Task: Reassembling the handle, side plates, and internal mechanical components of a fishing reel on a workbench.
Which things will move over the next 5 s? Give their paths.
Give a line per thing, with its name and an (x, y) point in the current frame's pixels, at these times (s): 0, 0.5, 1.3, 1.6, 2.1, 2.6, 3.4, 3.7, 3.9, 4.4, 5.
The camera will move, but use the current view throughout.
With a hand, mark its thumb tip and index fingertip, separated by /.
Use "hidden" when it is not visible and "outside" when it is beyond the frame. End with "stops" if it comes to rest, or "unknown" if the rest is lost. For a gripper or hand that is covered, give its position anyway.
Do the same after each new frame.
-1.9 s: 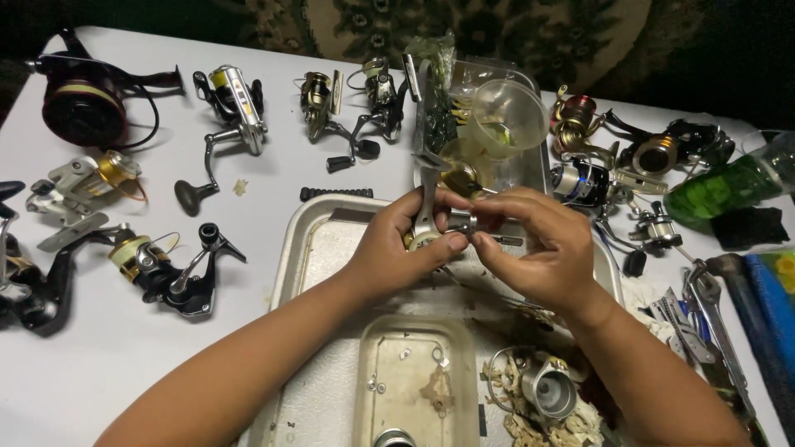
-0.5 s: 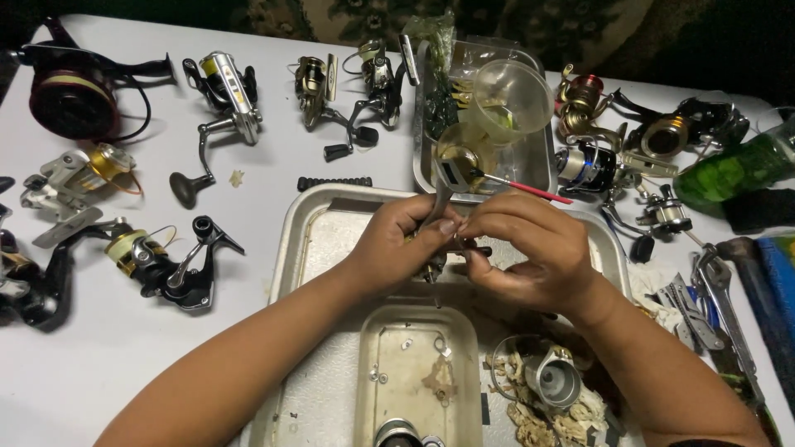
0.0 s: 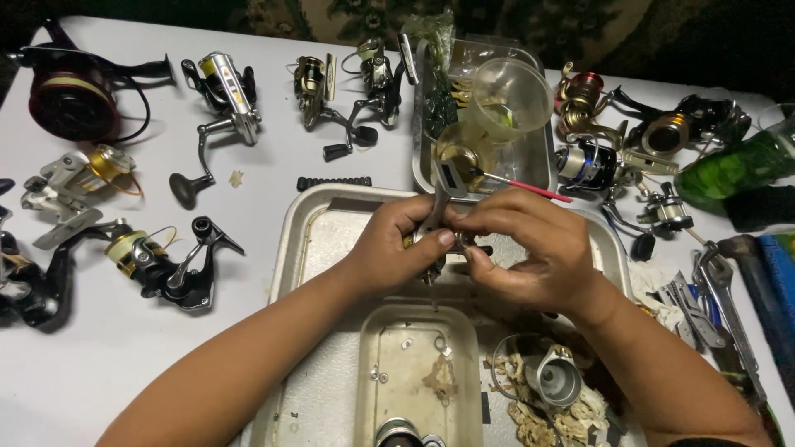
silver fishing reel body with handle: (431, 248) (433, 253) (432, 250) (428, 249) (427, 246) (428, 245) (337, 239) (337, 242) (348, 243) (351, 235) (353, 235)
small round metal bearing: (462, 237) (456, 238) (465, 235) (473, 226) (489, 213) (489, 214) (601, 225) (614, 289) (607, 302) (581, 304) (574, 294)
left hand: (456, 230)/(464, 225) (452, 233)/(456, 234) (445, 223)/(453, 229) (452, 221)/(464, 229) (449, 221)/(458, 222) (452, 202)/(466, 212) (336, 200)/(348, 211) (337, 206)/(355, 205) (349, 211)/(365, 206) (357, 204)/(361, 201) (356, 204)/(359, 196)
right hand: (461, 244)/(462, 229) (456, 247)/(457, 238) (464, 240)/(462, 226) (475, 234)/(470, 210) (501, 219)/(483, 198) (504, 218)/(483, 199) (621, 232)/(609, 210) (628, 301)/(618, 277) (620, 315)/(612, 291) (587, 314)/(582, 294) (581, 307)/(569, 280)

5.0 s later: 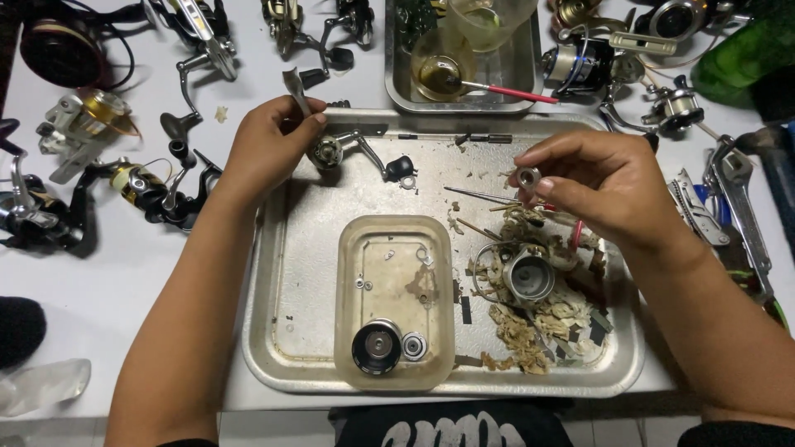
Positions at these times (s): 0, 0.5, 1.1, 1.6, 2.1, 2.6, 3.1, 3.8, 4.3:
small round metal bearing: (528, 178) (524, 175) (530, 180) (525, 177) (515, 144) (468, 136) (459, 133) (467, 163) (469, 167)
left hand: (320, 116)/(326, 111) (304, 122)/(291, 94) (335, 117)/(339, 120) (322, 116)/(321, 97) (511, 161)/(517, 145) (466, 140)/(470, 135) (451, 133)/(463, 128) (464, 163)/(480, 155) (467, 167)/(482, 158)
right hand: (534, 189)/(523, 164) (528, 188)/(521, 164) (535, 193)/(526, 169) (525, 191)/(523, 163) (511, 148)/(521, 128) (530, 204)/(531, 188) (532, 211)/(528, 197) (491, 321)/(479, 302) (464, 310)/(473, 310)

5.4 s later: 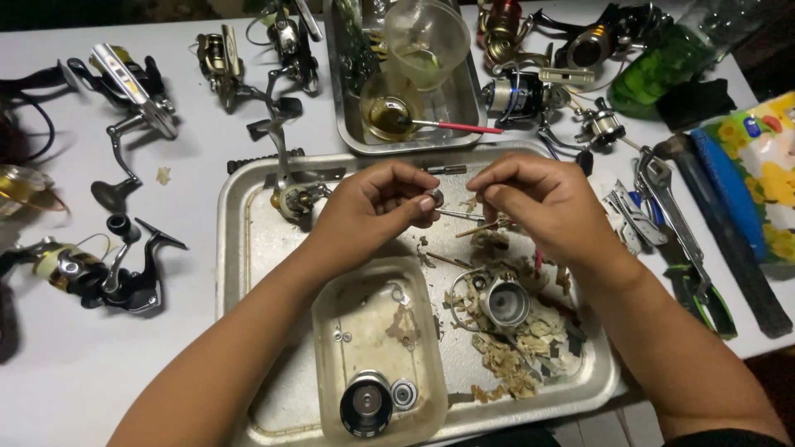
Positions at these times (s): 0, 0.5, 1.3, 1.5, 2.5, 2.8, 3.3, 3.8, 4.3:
left hand: (428, 204)/(433, 181) (432, 206)/(436, 182) (436, 202)/(437, 186) (433, 201)/(435, 187) (427, 203)/(433, 196) (429, 206)/(437, 201) (430, 201)/(432, 189) stops
right hand: (489, 194)/(473, 188) (477, 201)/(464, 181) (455, 194)/(447, 191) (453, 189)/(442, 198) (447, 189)/(442, 201) (452, 189)/(447, 201) (466, 168)/(461, 174) (451, 188)/(447, 192) (453, 194)/(450, 196)

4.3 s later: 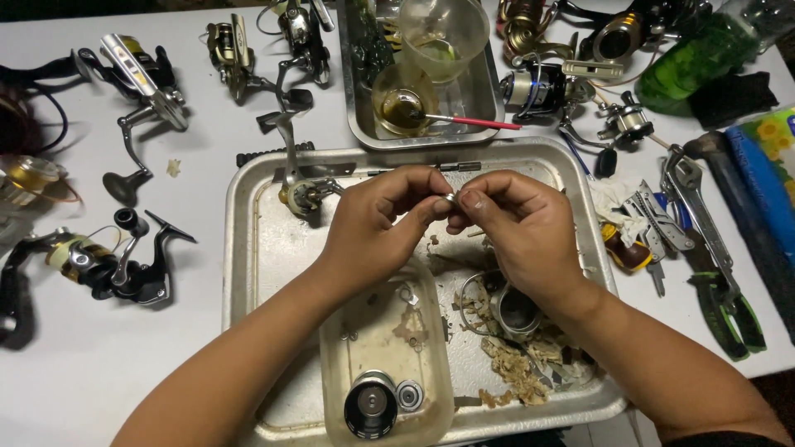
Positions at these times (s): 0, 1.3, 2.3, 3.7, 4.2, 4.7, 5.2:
small round metal bearing: (452, 199) (459, 207) (450, 187) (450, 203) (443, 211) stops
left hand: (445, 199)/(446, 188) (452, 205)/(456, 194) (439, 194)/(438, 173) (440, 204)/(445, 197) (439, 212)/(437, 210) stops
right hand: (464, 196)/(461, 196) (468, 199)/(467, 207) (477, 186)/(469, 176) (457, 201)/(451, 193) (454, 210)/(444, 197) stops

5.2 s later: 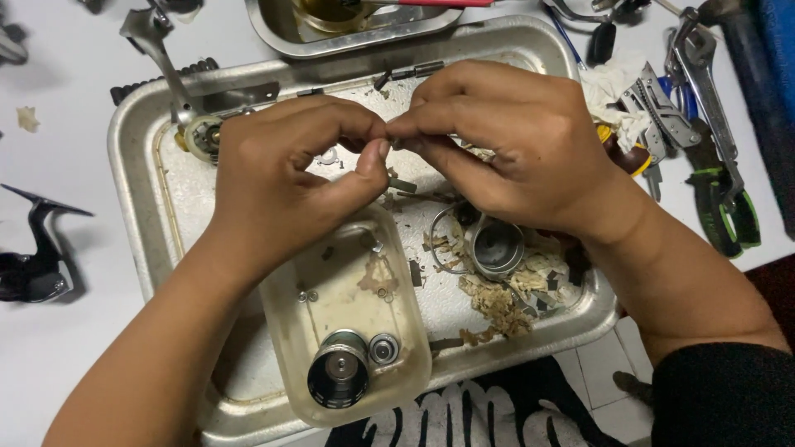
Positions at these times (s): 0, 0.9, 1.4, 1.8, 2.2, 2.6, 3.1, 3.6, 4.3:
small round metal bearing: (394, 142) (406, 129) (385, 145) (375, 115) (357, 107) (362, 108) (367, 114) (377, 112) (394, 143)
left hand: (386, 142)/(382, 147) (391, 131)/(412, 100) (369, 122)/(388, 112) (369, 126)/(385, 91) (351, 101)/(383, 87) (356, 107)/(375, 95) (374, 128)/(377, 107) (375, 128)/(389, 93) (390, 153)/(392, 134)
right hand: (406, 135)/(388, 125) (415, 122)/(414, 116) (399, 153)/(403, 132) (448, 161)/(447, 123) outside outside outside (769, 98)/(763, 77) (708, 97)/(698, 87)

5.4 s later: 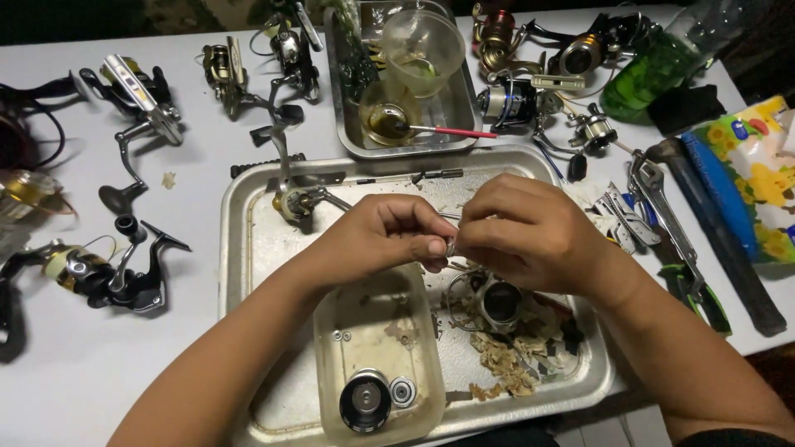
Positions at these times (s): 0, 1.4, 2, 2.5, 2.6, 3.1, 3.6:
small round metal bearing: (451, 246) (461, 219) (559, 193) (588, 198) (591, 197) (612, 188) (619, 184)
left hand: (441, 252)/(452, 238) (455, 225)/(453, 213) (455, 243)/(461, 240) (437, 293)/(419, 297) (437, 302)/(426, 307) (551, 331)/(546, 327) (594, 353)/(593, 357)
right hand: (454, 249)/(459, 239) (462, 222)/(463, 210) (560, 197)/(561, 187) (583, 197)/(594, 185) (587, 196)/(597, 185) (614, 190)/(620, 181) (621, 185)/(626, 174)

